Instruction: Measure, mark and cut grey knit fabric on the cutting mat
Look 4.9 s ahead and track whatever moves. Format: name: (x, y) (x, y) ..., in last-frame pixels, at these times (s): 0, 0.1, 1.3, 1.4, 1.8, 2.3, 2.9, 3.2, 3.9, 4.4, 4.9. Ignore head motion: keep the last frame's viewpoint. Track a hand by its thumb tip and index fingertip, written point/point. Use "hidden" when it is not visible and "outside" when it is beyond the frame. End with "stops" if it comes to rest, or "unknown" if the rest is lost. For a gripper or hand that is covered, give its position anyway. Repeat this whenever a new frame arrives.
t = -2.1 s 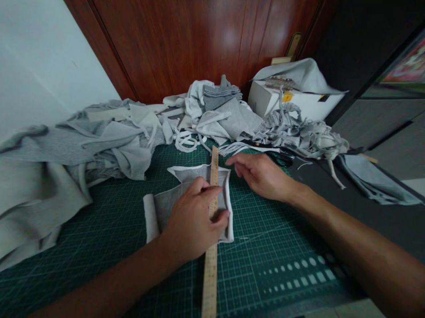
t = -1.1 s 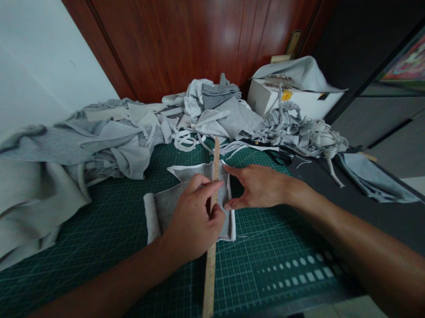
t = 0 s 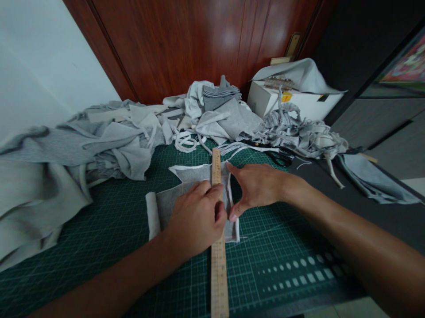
wooden ruler: (218, 231) (218, 231) (213, 229) (214, 228) (222, 226) (224, 229) (226, 228) (227, 227) (228, 228) stops
left hand: (219, 205)/(222, 198) (221, 204)/(221, 201) (216, 246)/(232, 195) (216, 250)/(232, 199) (224, 260)/(234, 192) (228, 261)/(232, 189) (230, 266)/(234, 197) (229, 269)/(233, 207) (231, 267)/(234, 202) (232, 267)/(235, 202) (236, 268)/(237, 203)
right hand: (228, 218)/(226, 164) (228, 219)/(226, 165) (229, 222)/(225, 169) (229, 222)/(224, 171) (228, 221)/(226, 174) (232, 221)/(226, 166) (234, 221)/(229, 168) (235, 220)/(230, 167) (233, 221)/(229, 170) (234, 221)/(230, 166) (238, 221)/(229, 170)

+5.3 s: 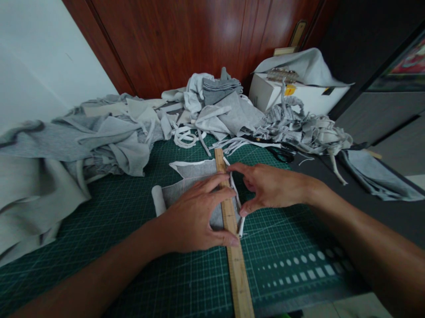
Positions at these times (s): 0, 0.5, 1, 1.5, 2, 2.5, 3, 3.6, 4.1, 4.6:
left hand: (242, 251)/(238, 203) (241, 253)/(238, 202) (239, 250)/(232, 184) (240, 254)/(238, 193) (246, 255)/(236, 185) (242, 253)/(235, 184) (243, 254)/(235, 186) (244, 254)/(234, 188) (246, 255)/(235, 188) (251, 256)/(237, 189)
right hand: (239, 217)/(226, 172) (226, 217)/(228, 177) (242, 229)/(228, 168) (240, 228)/(229, 181) (241, 227)/(231, 184) (241, 228)/(229, 179) (243, 232)/(229, 169) (242, 230)/(228, 168) (243, 230)/(230, 167) (242, 230)/(230, 165)

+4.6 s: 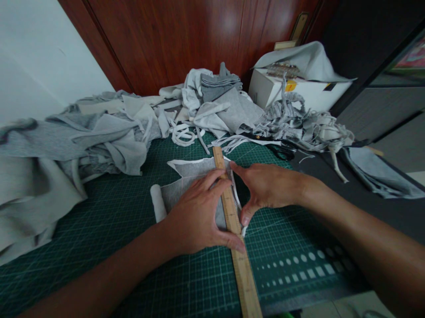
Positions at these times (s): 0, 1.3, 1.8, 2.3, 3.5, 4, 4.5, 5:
pink tailor's chalk: hidden hidden hidden hidden (242, 157) (238, 151) (236, 158) (229, 165)
right hand: (241, 229)/(228, 163) (243, 230)/(227, 165) (242, 228)/(227, 167) (233, 227)/(230, 177) (237, 153)/(238, 150) (229, 151)/(236, 157) (231, 155)/(231, 165) (227, 163)/(225, 166)

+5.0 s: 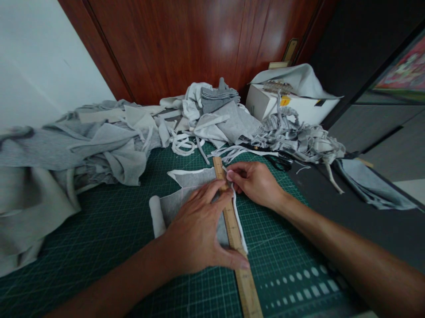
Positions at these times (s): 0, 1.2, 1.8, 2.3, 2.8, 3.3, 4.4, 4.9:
wooden ruler: (233, 232) (233, 238) (232, 241) (230, 245) (231, 247) (231, 246) (232, 245) (232, 249)
pink tailor's chalk: (230, 176) (227, 180) (227, 181) hidden hidden hidden (244, 251) (260, 235)
left hand: (248, 273)/(236, 193) (252, 273)/(239, 197) (253, 276)/(237, 204) (248, 272)/(230, 186) (249, 272)/(233, 189) (248, 273)/(233, 195) (250, 275)/(237, 196) (251, 274)/(238, 195)
right hand: (228, 174)/(226, 177) (230, 179)/(228, 180) (231, 180)/(229, 181) (231, 187)/(230, 191) (232, 191)/(231, 195) (237, 205)/(236, 209) (251, 243)/(252, 254) (259, 223)/(261, 230)

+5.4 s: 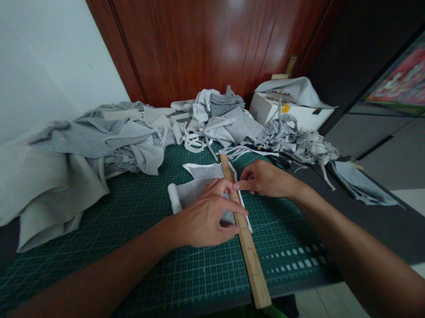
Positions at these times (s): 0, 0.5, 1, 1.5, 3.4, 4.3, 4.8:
wooden ruler: (241, 219) (235, 216) (200, 164) (144, 176) stops
grey knit fabric piece with curled white edges: (201, 187) (209, 183) (230, 165) (222, 158) (209, 175) (193, 152) (189, 141)
pink tailor's chalk: (266, 200) (269, 189) (271, 180) stops
black tailor's scissors: (274, 159) (274, 159) hidden hidden (289, 111) (211, 169) (213, 196)
left hand: (242, 232)/(249, 220) (240, 227)/(242, 218) (183, 186)/(193, 180) (208, 159)/(213, 150) (192, 171)/(189, 153) (183, 156)/(179, 139) unknown
right hand: (232, 186)/(245, 191) (241, 178)/(242, 180) (254, 142)/(258, 143) (229, 108)/(225, 121) (282, 120)/(285, 123) (220, 206)/(211, 191) (225, 237)/(217, 217)

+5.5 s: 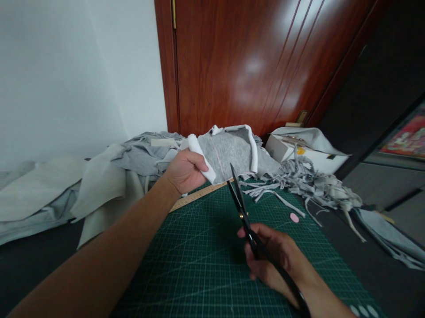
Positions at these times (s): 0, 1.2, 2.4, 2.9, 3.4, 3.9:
grey knit fabric piece with curled white edges: (224, 155) (229, 160) (228, 159) (229, 147) (235, 147) (238, 147)
black tailor's scissors: (242, 216) (237, 212) (235, 206) (235, 186) (239, 188) (241, 189)
left hand: (207, 167)/(218, 136) (213, 180)/(232, 146) (215, 176)/(230, 146) (217, 160)/(233, 134) (221, 161)/(237, 134) (223, 162)/(238, 135)
right hand: (242, 270)/(242, 244) (234, 255)/(233, 237) (233, 246)/(232, 230) (235, 215)/(234, 204) (237, 217)/(237, 207) (237, 215)/(238, 209)

